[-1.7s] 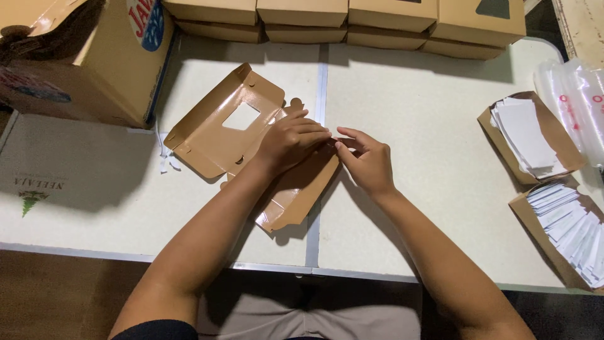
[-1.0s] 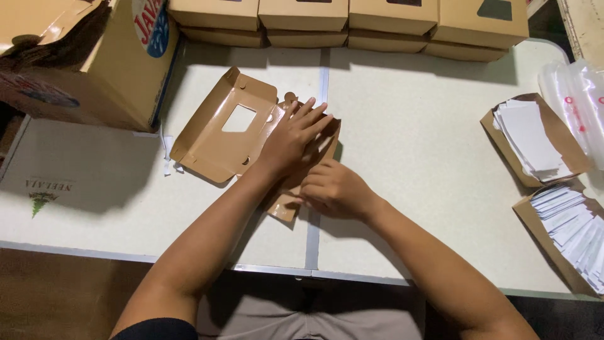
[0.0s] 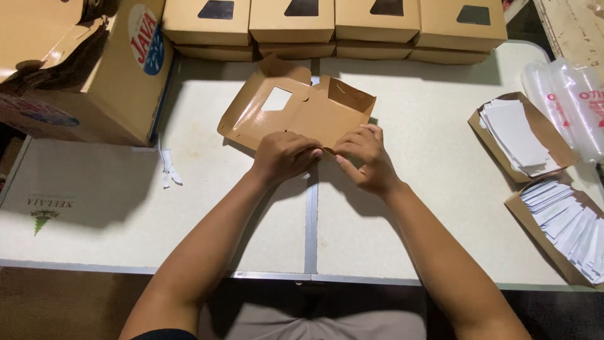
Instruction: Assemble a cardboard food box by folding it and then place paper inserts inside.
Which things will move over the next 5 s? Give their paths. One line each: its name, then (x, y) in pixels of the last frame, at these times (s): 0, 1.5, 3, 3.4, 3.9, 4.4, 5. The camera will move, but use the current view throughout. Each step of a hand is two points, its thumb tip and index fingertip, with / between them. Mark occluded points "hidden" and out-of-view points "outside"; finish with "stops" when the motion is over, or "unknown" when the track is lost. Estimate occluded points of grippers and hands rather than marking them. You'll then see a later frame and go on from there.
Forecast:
brown cardboard food box with window: (295, 110) (292, 111) (290, 111) (288, 110) (297, 119) (325, 98) (303, 89)
left hand: (319, 149)/(321, 146) (322, 150)/(324, 147) (321, 145)/(324, 135) (319, 145)/(326, 138) (323, 155)/(313, 108) (315, 151)/(299, 128) (315, 143)/(302, 116)
right hand: (335, 157)/(334, 154) (330, 150)/(343, 136) (331, 153)/(341, 143) (336, 148)/(341, 143) (325, 167)/(323, 137) (344, 135)/(347, 137) (326, 161)/(326, 161)

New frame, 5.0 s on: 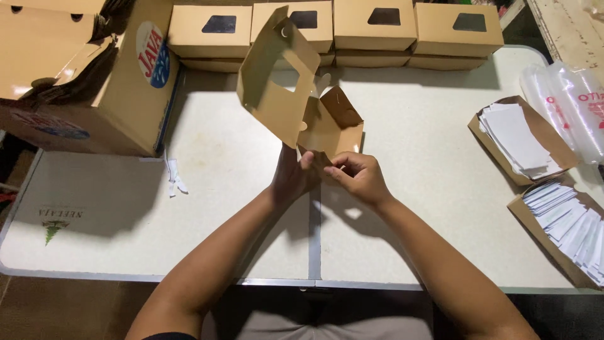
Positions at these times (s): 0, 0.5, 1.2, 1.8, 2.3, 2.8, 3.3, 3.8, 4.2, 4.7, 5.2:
brown cardboard food box with window: (304, 99) (363, 131) (357, 146) (357, 144) (356, 136) (344, 116) (302, 109) (313, 126) (306, 128) (300, 125) (301, 122)
left hand: (317, 151)/(304, 125) (318, 160)/(323, 120) (311, 164)/(332, 135) (316, 161)/(330, 135) (323, 166)/(331, 127) (302, 143)/(311, 116) (248, 119)/(265, 119) (264, 117)/(240, 115) (314, 145)/(319, 126) (332, 163)/(321, 158) (329, 160)/(323, 158)
right hand: (328, 169)/(328, 169) (330, 167)/(327, 156) (352, 168)/(349, 158) (369, 190)/(367, 179) (323, 167)/(322, 155) (319, 169)/(317, 154) (386, 122)/(382, 112) (364, 131)/(358, 125) (351, 139)/(350, 123) (336, 154)/(339, 143) (336, 152)/(342, 141)

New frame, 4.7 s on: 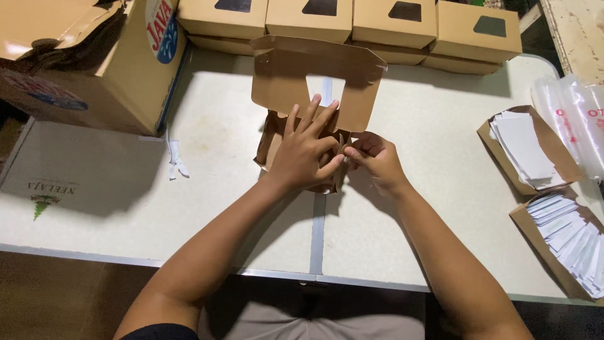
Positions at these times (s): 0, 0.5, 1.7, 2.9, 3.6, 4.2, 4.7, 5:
brown cardboard food box with window: (312, 115) (313, 113) (322, 124) (356, 103) (369, 103) (344, 106) (322, 106) (321, 114)
left hand: (343, 157)/(332, 152) (341, 154)/(333, 152) (340, 165)/(330, 161) (346, 168)/(350, 157) (354, 181)/(355, 174) (379, 141)/(373, 122) (360, 136)/(348, 138) (361, 140)/(355, 147)
right hand: (346, 149)/(350, 137) (346, 146)/(352, 136) (339, 158)/(344, 143) (383, 132)/(377, 145) (430, 119)/(428, 121) (393, 126)/(398, 123) (372, 135)/(374, 130) (378, 136)/(378, 132)

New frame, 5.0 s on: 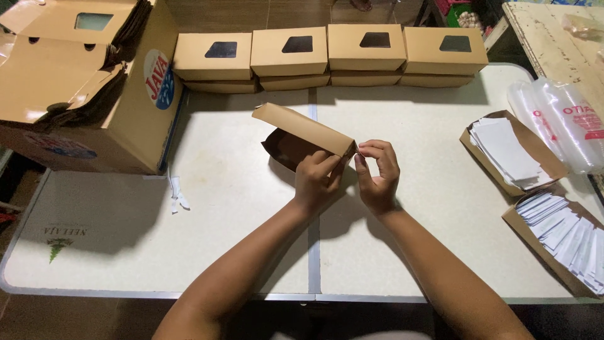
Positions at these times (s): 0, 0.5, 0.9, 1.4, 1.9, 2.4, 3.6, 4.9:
brown cardboard food box with window: (304, 140) (307, 136) (302, 138) (305, 140) (340, 129) (347, 149) (378, 157) (384, 165)
left hand: (344, 159)/(340, 166) (343, 161)/(343, 165) (341, 157)/(341, 160) (347, 164)/(352, 156) (332, 153)/(336, 139) (299, 131)/(293, 121) (332, 156)/(337, 152) (340, 156)/(341, 153)
right hand: (358, 154)/(358, 151) (356, 155)/(359, 155) (354, 158)/(356, 153) (353, 158)/(359, 151) (388, 136)/(406, 120) (409, 130)/(413, 127) (361, 155)/(361, 161) (351, 159)/(351, 164)

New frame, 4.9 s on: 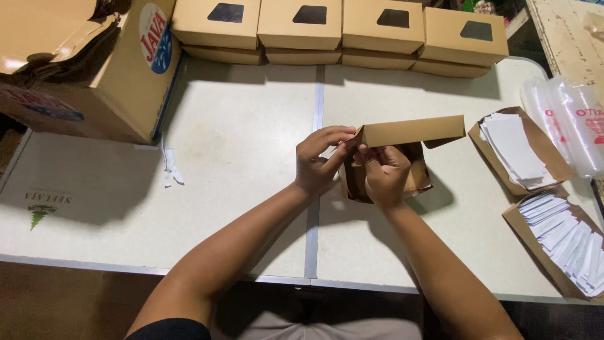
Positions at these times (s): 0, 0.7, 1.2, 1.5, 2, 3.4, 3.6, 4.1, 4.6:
brown cardboard food box with window: (396, 154) (402, 155) (397, 148) (386, 137) (367, 135) stops
white paper sheet: (516, 147) (516, 147) (516, 147) (516, 147) (516, 147) (511, 139) (581, 117) (510, 115) (354, 172)
left hand: (352, 140)/(353, 137) (357, 148)/(362, 135) (356, 160)/(355, 119) (345, 145)/(333, 107) (330, 134)/(312, 97) (330, 138)/(315, 101) (330, 137)/(315, 100) (332, 136)/(318, 99) (331, 133)/(316, 94)
right hand: (361, 145)/(360, 150) (361, 142)/(359, 146) (370, 142)/(374, 147) (359, 139)/(359, 143) (342, 169)/(350, 168) (515, 140)/(514, 140) (581, 134)/(576, 131) (516, 115)/(525, 111) (363, 185)/(362, 178)

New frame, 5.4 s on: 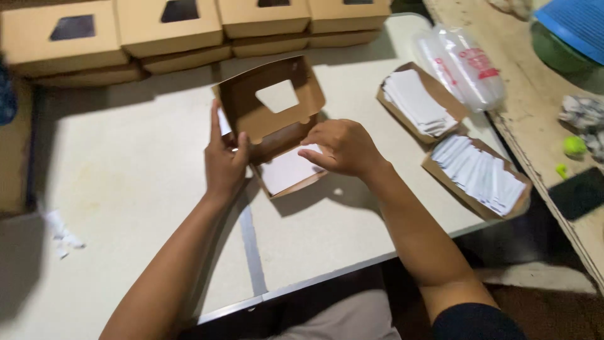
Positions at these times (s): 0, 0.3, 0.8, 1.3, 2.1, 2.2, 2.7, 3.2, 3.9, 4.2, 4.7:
brown cardboard food box with window: (275, 127) (275, 127) (276, 127) (277, 129) (284, 134) (281, 134) (281, 130) (264, 120) (272, 129) (269, 123) (273, 127)
narrow white paper strip: hidden hidden (504, 196) (507, 186) (416, 138) (327, 148) (282, 177) (271, 165) hidden hidden hidden
left hand: (240, 136)/(210, 101) (240, 137)/(209, 101) (240, 137)/(213, 103) (242, 139)/(213, 104) (244, 141)/(215, 104) (244, 141)/(214, 104) (241, 137)/(210, 103) (226, 131)/(198, 102) (222, 149)/(224, 102) (226, 158)/(232, 110) (235, 163)/(243, 114)
right hand: (301, 151)/(305, 147) (420, 105)/(421, 105) (490, 184)/(501, 190) (500, 182)/(509, 185) (401, 138)/(406, 133) (338, 153)/(339, 150) (287, 162)/(292, 158) (315, 139)/(308, 122) (309, 153)/(322, 97) (306, 148)/(306, 109) (289, 156)/(275, 129)

